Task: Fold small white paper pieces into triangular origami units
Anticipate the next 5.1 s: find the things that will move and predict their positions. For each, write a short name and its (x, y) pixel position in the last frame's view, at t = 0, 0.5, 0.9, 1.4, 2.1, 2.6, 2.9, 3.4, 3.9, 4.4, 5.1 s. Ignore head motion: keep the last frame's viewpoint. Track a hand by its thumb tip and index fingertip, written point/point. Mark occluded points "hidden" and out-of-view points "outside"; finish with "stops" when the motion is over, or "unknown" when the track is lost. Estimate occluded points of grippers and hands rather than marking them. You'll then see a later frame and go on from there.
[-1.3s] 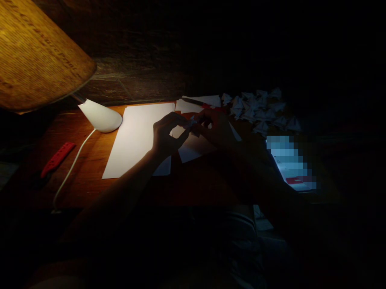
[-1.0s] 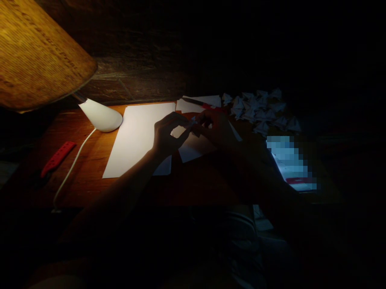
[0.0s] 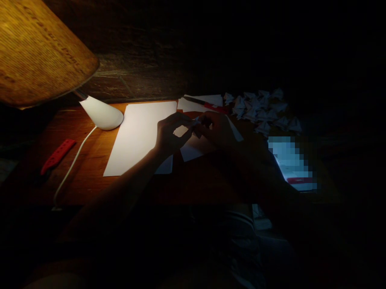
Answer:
left hand: (191, 127)/(194, 125) (190, 125)/(191, 125) (189, 124)/(191, 123) (191, 123)/(191, 124) (195, 122)/(191, 120) (193, 121)/(188, 117) (193, 125)/(190, 122) (195, 127)/(193, 124) (196, 130)/(194, 127) stops
right hand: (186, 124)/(197, 128) (187, 121)/(196, 125) (187, 121)/(198, 122) (186, 120)/(198, 122) (190, 121)/(198, 124) (194, 121)/(192, 115) (194, 127)/(196, 127) (194, 134)/(196, 131) (201, 133)/(199, 132) (199, 135)/(199, 133) (201, 139)/(201, 139)

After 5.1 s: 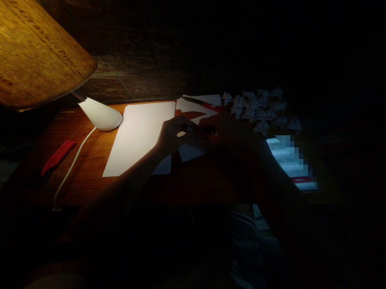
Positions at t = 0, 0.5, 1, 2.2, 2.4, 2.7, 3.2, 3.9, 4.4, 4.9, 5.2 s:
small folded white paper: (192, 131) (190, 119) (190, 118) (194, 122) (193, 122) (192, 121) (190, 128) (192, 132) (193, 124) (191, 125) (193, 128)
left hand: (193, 134)/(193, 129) (192, 121)/(185, 118) (193, 121)/(186, 118) (196, 124)/(187, 123) (191, 122)/(184, 115) (191, 119)/(186, 125) (191, 125)/(184, 127) (196, 130)/(186, 133) (195, 125)/(190, 136) (197, 129)/(189, 137) (195, 133)/(187, 138)
right hand: (199, 139)/(199, 139) (190, 128)/(192, 116) (193, 120)/(191, 117) (187, 122)/(197, 125) (189, 120)/(199, 122) (188, 119)/(200, 122) (184, 129)/(198, 131) (187, 134)/(193, 129) (191, 122)/(195, 115) (188, 126)/(198, 130) (189, 129)/(199, 131)

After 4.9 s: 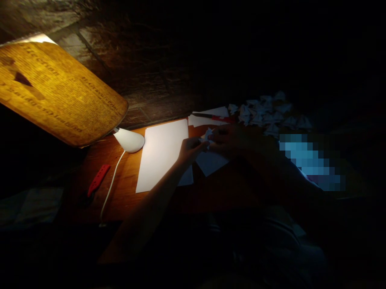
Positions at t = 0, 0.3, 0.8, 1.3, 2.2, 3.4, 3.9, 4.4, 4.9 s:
small folded white paper: (207, 139) (208, 141) (207, 140) (206, 138) (206, 144) (209, 147) stops
left hand: (213, 141)/(205, 149) (210, 145)/(204, 150) (209, 140)/(197, 148) (207, 138)/(197, 141) (207, 143)/(199, 143) (204, 151)/(209, 152) stops
right hand: (204, 140)/(213, 142) (206, 143)/(214, 143) (203, 142)/(212, 141) (203, 140)/(210, 141) (206, 146)/(209, 143) (213, 148)/(209, 150) (212, 149)/(208, 151) (209, 147)/(207, 148) (212, 149)/(211, 148)

